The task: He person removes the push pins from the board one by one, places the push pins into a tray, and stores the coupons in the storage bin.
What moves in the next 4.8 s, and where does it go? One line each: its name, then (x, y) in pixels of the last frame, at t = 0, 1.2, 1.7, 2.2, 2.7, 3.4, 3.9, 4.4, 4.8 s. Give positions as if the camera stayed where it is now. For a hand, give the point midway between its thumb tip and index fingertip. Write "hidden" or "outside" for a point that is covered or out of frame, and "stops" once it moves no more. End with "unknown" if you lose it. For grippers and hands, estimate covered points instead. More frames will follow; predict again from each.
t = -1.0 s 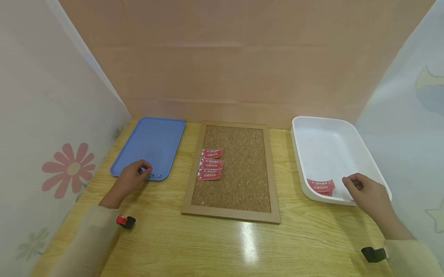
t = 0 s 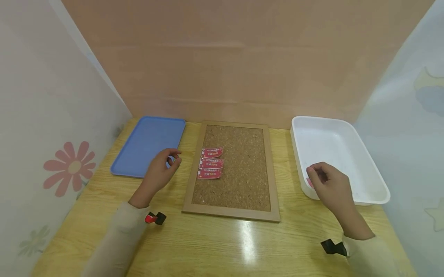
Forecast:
left hand: (183, 157) (204, 162) (205, 166) stops
right hand: (314, 172) (245, 171) (229, 172) (224, 172) (225, 173) (224, 175) stops

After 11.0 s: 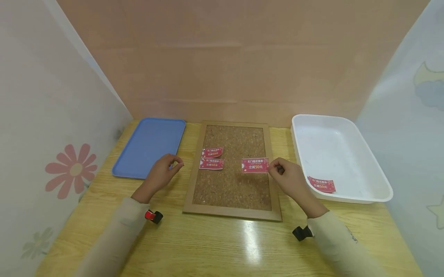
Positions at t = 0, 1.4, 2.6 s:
red coupon: (255, 165) (325, 167) (325, 179)
left hand: (185, 166) (157, 164) (156, 167)
right hand: (274, 170) (349, 176) (348, 183)

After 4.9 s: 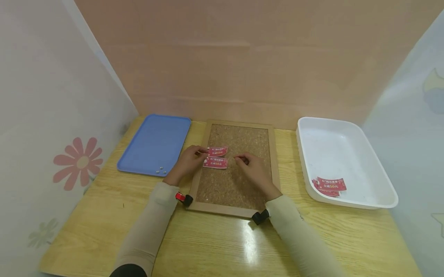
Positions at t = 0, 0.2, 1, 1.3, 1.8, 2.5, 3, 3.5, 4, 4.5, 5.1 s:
right hand: (238, 159) (234, 155) (232, 155) (232, 157) (227, 160) stops

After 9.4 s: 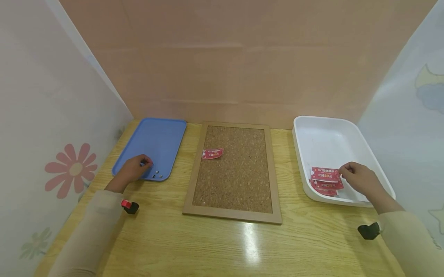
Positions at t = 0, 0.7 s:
left hand: (151, 165) (166, 161)

